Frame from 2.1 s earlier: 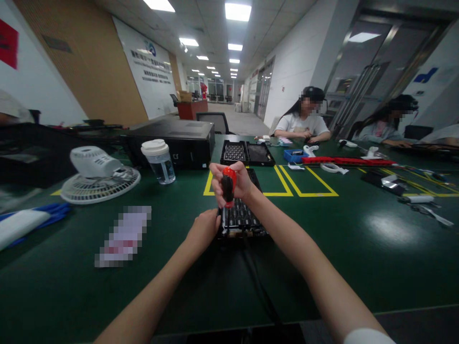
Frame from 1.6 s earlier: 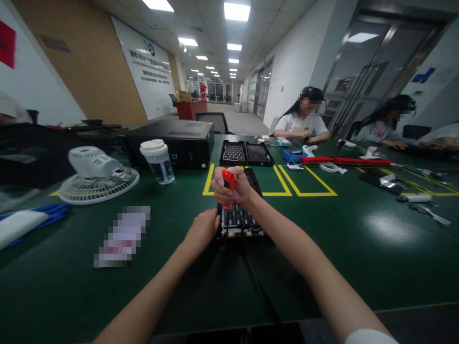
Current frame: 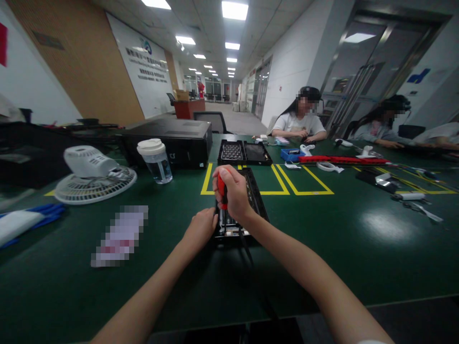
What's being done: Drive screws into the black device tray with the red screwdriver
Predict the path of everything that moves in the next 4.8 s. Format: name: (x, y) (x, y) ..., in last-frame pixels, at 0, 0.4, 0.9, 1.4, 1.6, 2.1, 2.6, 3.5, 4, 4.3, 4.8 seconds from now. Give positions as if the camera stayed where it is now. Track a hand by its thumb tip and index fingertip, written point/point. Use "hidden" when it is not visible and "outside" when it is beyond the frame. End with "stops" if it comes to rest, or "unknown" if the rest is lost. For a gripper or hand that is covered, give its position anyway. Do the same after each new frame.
right hand: (222, 170)/(216, 176) (222, 168)/(216, 173) (220, 168)/(219, 172) (236, 166)/(222, 171) (232, 166)/(221, 171) (236, 167)/(228, 172) (226, 171)/(218, 175) (228, 167)/(223, 177) (230, 168)/(223, 175) (225, 170)/(218, 175) (223, 170)/(218, 174)

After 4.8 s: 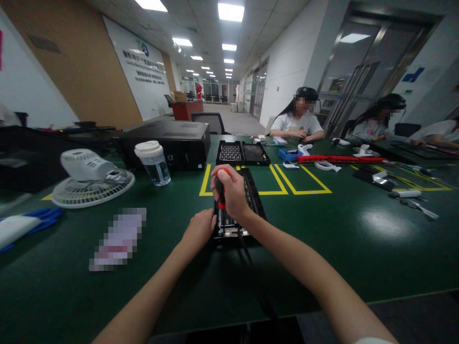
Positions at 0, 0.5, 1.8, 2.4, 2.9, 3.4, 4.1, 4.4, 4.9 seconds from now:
right hand: (219, 171)/(214, 176) (215, 176)/(210, 178) (235, 167)/(219, 169) (229, 168)/(221, 172) (222, 163)/(220, 170) (219, 163)/(219, 178) (226, 165)/(221, 177) (221, 167)/(215, 175) (220, 169)/(213, 176)

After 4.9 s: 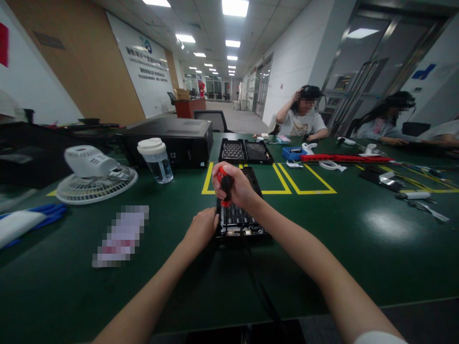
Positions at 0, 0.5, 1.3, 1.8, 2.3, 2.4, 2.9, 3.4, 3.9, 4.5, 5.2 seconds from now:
right hand: (225, 168)/(217, 174) (220, 171)/(213, 178) (225, 170)/(219, 174) (209, 173)/(206, 175) (213, 169)/(212, 171) (213, 168)/(212, 171) (211, 168)/(211, 171) (224, 159)/(212, 172) (231, 159)/(226, 173) (225, 160)/(229, 176) (224, 163)/(225, 178)

